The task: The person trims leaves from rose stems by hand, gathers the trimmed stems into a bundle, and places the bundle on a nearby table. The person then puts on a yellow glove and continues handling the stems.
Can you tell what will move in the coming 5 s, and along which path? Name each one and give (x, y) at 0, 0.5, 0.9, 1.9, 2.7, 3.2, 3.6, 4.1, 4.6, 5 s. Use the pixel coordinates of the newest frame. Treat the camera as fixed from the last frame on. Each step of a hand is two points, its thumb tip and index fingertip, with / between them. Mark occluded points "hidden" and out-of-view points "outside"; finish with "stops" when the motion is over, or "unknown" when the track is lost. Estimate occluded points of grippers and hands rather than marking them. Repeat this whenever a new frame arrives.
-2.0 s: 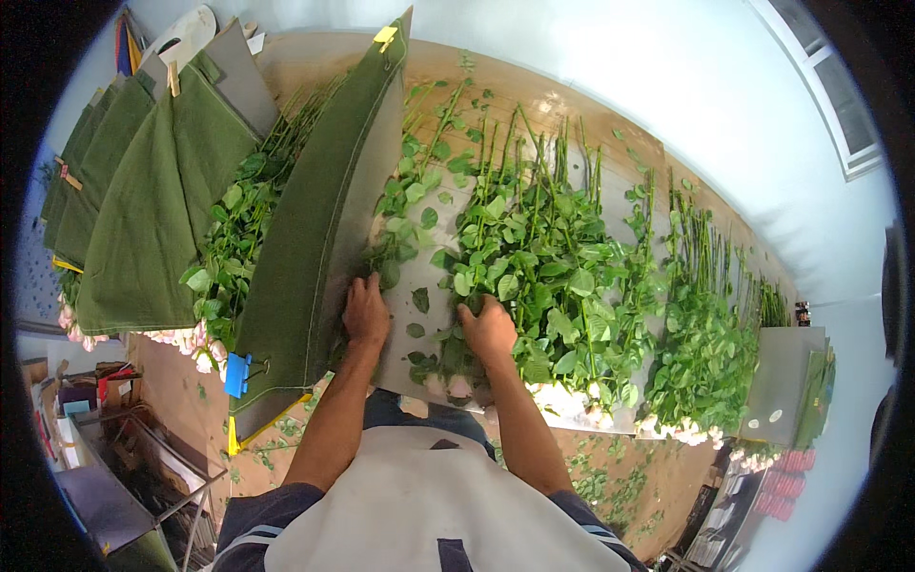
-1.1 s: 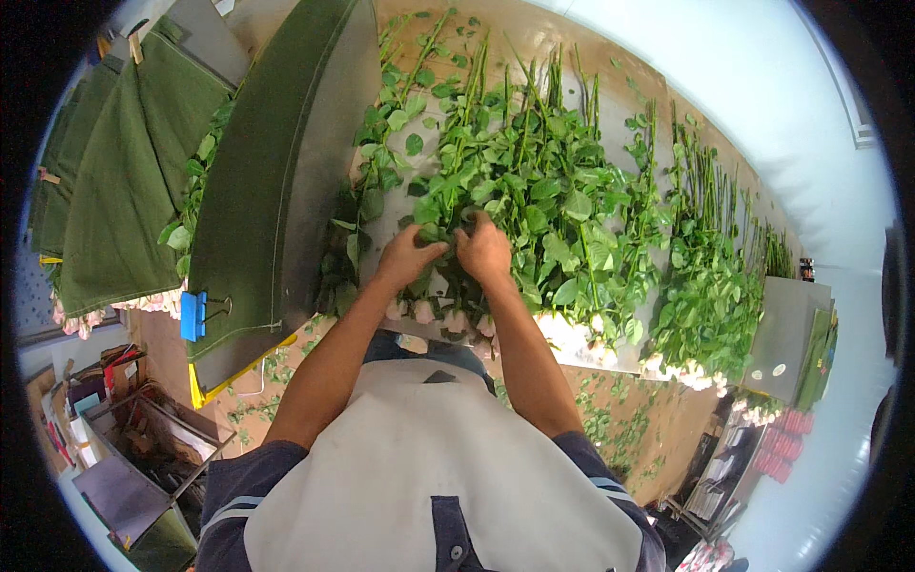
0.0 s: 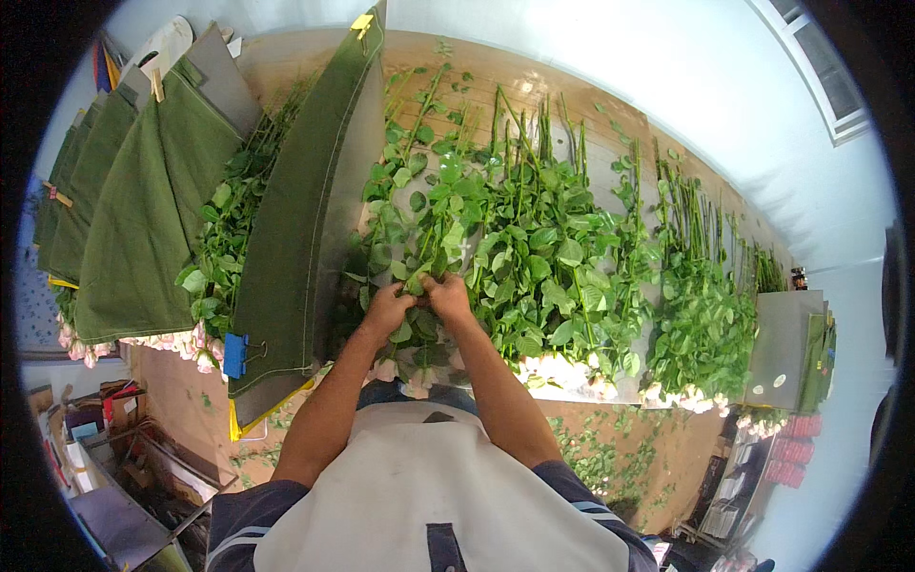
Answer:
leafy pale pink rose stem: (426, 236) (410, 239) (405, 237) (137, 231) hidden hidden hidden hidden hidden hidden
leafy pale pink rose stem: hidden hidden hidden hidden (512, 241) (508, 228) (489, 244) (458, 257) (451, 288) (137, 232)
left hand: (414, 299)/(408, 285) (399, 303)/(388, 293) (397, 302)/(386, 291) (146, 382)/(141, 357) (430, 329)/(419, 313) (469, 323)/(458, 301) (475, 316)/(471, 305) (458, 309)/(453, 314) (427, 381)/(419, 358) (127, 343)/(117, 320)
right hand: (426, 275)/(428, 276) (447, 254)/(442, 257) (447, 261)/(438, 265) (456, 262)/(456, 255) (505, 271)/(517, 269) (495, 271)/(506, 272) (481, 263)/(484, 264) (470, 287)/(482, 273) (484, 269)/(484, 261) (480, 281)/(485, 274)

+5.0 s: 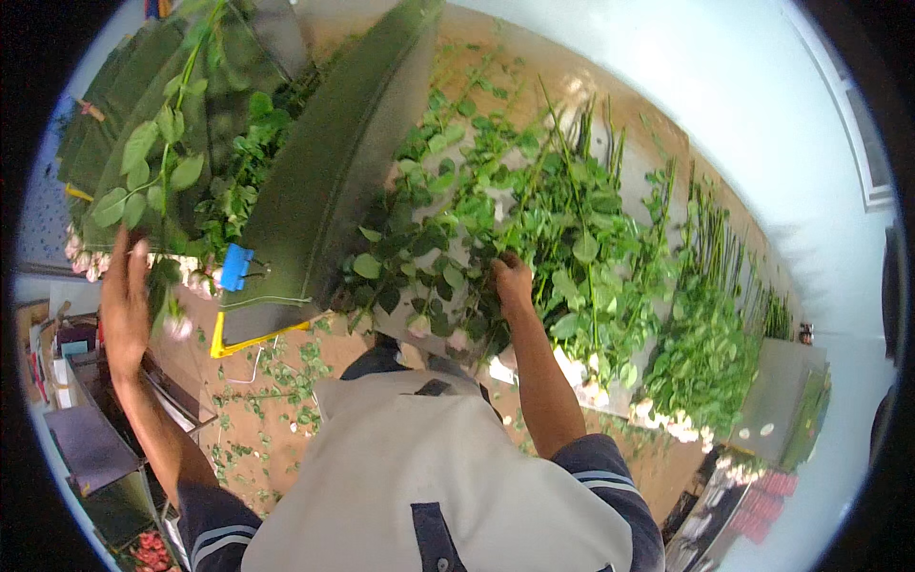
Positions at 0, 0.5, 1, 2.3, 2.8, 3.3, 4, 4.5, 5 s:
leafy pale pink rose stem: (457, 207) (457, 207) (488, 218) (465, 207) (462, 200) (493, 210) (490, 194) (160, 139) (138, 102)
left hand: (131, 248)/(126, 227) (401, 292)/(396, 270) (450, 270)/(442, 260) (434, 265)/(428, 251) (422, 254)/(423, 248) (466, 270)/(464, 258) (450, 245)/(443, 220) (53, 277)/(65, 228) (108, 191)/(106, 175)
right hand: (495, 260)/(501, 256) (491, 260)/(499, 252) (488, 262)/(491, 252) (465, 248)/(483, 250) (491, 246)/(501, 241) (496, 256)/(507, 250) (561, 226)/(576, 217) (590, 228)/(605, 219) (606, 270)/(623, 261)

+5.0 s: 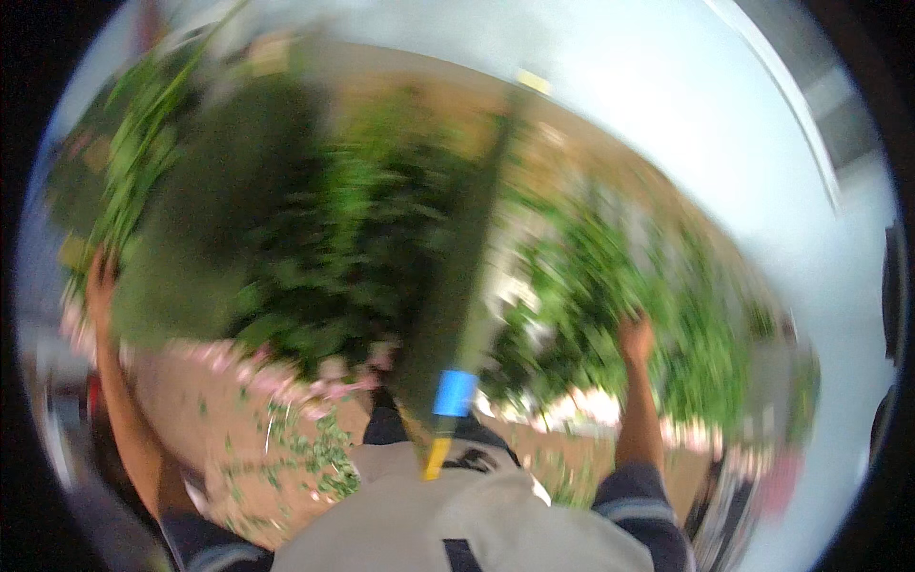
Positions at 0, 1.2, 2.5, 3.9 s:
leafy pale pink rose stem: hidden (537, 279) (539, 274) (484, 256)
left hand: (109, 258)/(104, 237) (499, 358)/(489, 344) (488, 357)/(483, 339) (481, 362)/(475, 341)
right hand: (623, 314)/(634, 304) (528, 322)/(524, 321) (528, 298)/(522, 295) (527, 323)/(530, 320)

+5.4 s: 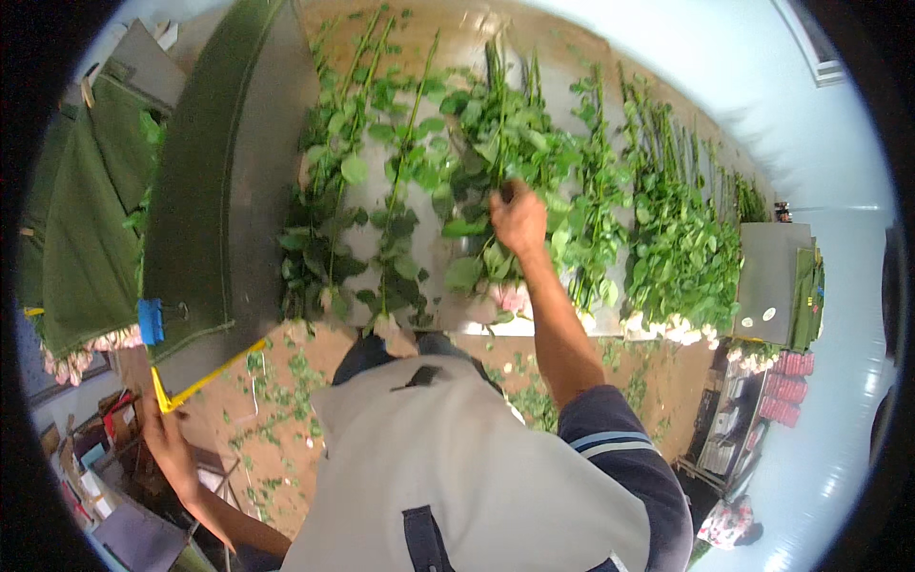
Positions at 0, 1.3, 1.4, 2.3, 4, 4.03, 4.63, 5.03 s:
leafy pink rose stem: (497, 164) (350, 159) (334, 164) stops
small bunch of cream roses: hidden hidden (499, 161) (455, 175) (451, 181) (448, 177) (91, 221) hidden
left hand: (173, 399)/(169, 377) (391, 291)/(375, 264) (390, 292)/(374, 265) (437, 274)/(429, 264) (433, 271)/(423, 268) (433, 275)/(422, 270) (101, 353)/(88, 336) (383, 360)/(396, 349)
right hand: (492, 197)/(502, 195) (360, 184)/(370, 181) (417, 188)/(429, 181) (429, 243)/(437, 241) (429, 219)/(442, 211) (430, 216)/(443, 208) (459, 225)/(452, 217) (509, 226)/(517, 220)

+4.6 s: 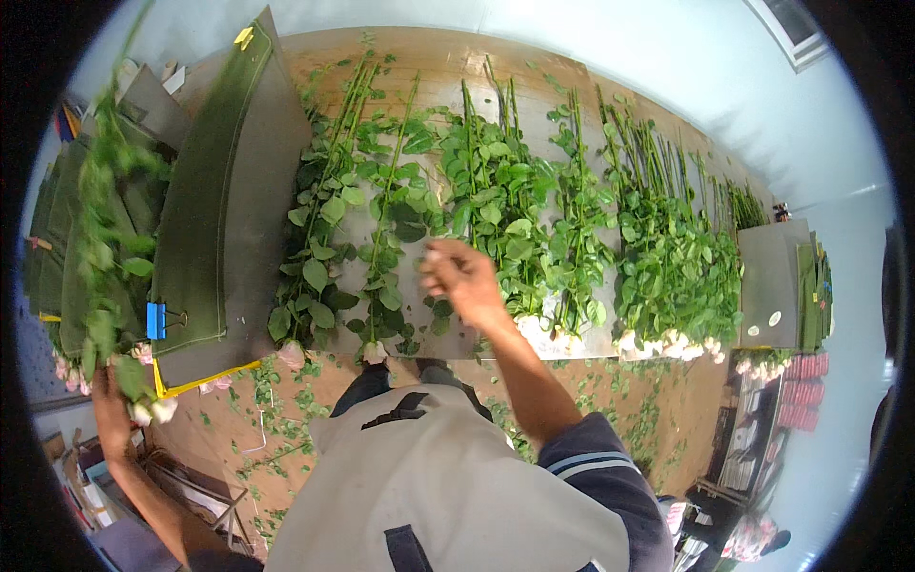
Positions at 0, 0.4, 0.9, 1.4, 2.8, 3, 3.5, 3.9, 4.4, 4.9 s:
small bunch of pink roses: (479, 200) (479, 207) (456, 215) (445, 224) hidden hidden hidden hidden hidden hidden
leafy pale pink rose stem: hidden hidden (511, 200) (511, 200) (503, 203) (486, 204) (438, 224) (437, 217) (414, 208) (172, 225)
leafy pale pink rose stem: hidden hidden (520, 200) (520, 200) (513, 205) (506, 208) (499, 213) (503, 202) (497, 209) hidden
left hand: (112, 359)/(101, 344) (363, 379)/(378, 371) (442, 301)/(437, 299) (434, 319)/(424, 310) (356, 388)/(369, 381) (445, 301)/(448, 300) (434, 302)/(427, 310) (429, 308)/(422, 294) (433, 318)/(432, 318) (241, 430)/(214, 396)
right hand: (431, 254)/(428, 248) (494, 255)/(502, 250) (455, 264)/(465, 259) (445, 279)/(450, 277) (505, 259)/(518, 252) (478, 258)/(492, 244) (498, 265)/(512, 265) (505, 257)/(514, 255) (442, 253)/(441, 250) (365, 286)/(345, 254)

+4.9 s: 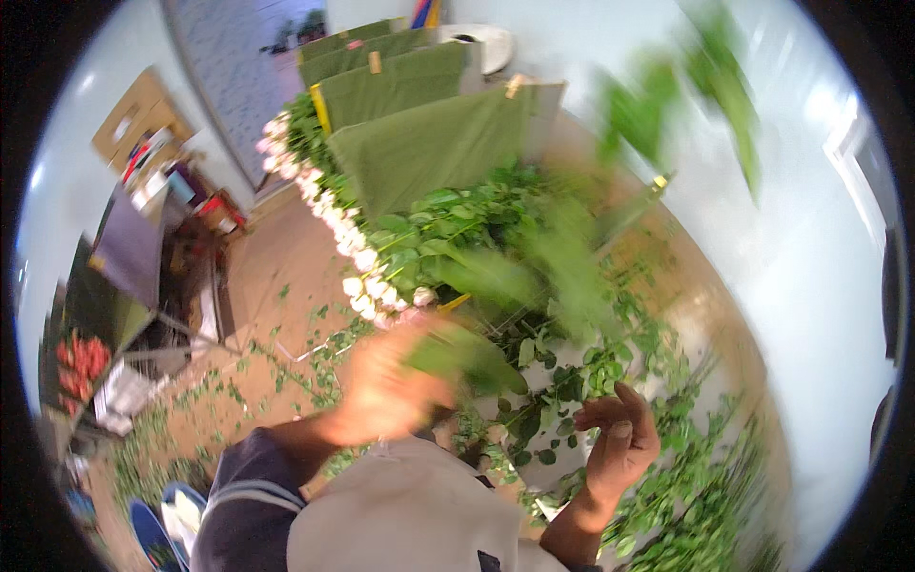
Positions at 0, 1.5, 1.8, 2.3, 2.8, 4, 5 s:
leafy pale pink rose stem: hidden (635, 431) (621, 412) (624, 410) (628, 413) (617, 399) (617, 393)
leafy pale pink rose stem: hidden (638, 443) (652, 448) (639, 434) (635, 429) (637, 424) (634, 412)
left hand: (435, 392)/(447, 354) (598, 469)/(592, 455) (580, 442)/(568, 428) (571, 445)/(566, 439) (579, 448)/(573, 447) (569, 436)/(574, 436) (574, 439)/(568, 430)
right hand: (624, 416)/(618, 386) (612, 459)/(612, 459) (628, 470)/(630, 469) (605, 466)/(615, 462) (600, 463)/(607, 460) (595, 460)/(599, 454) (612, 437)/(614, 437)

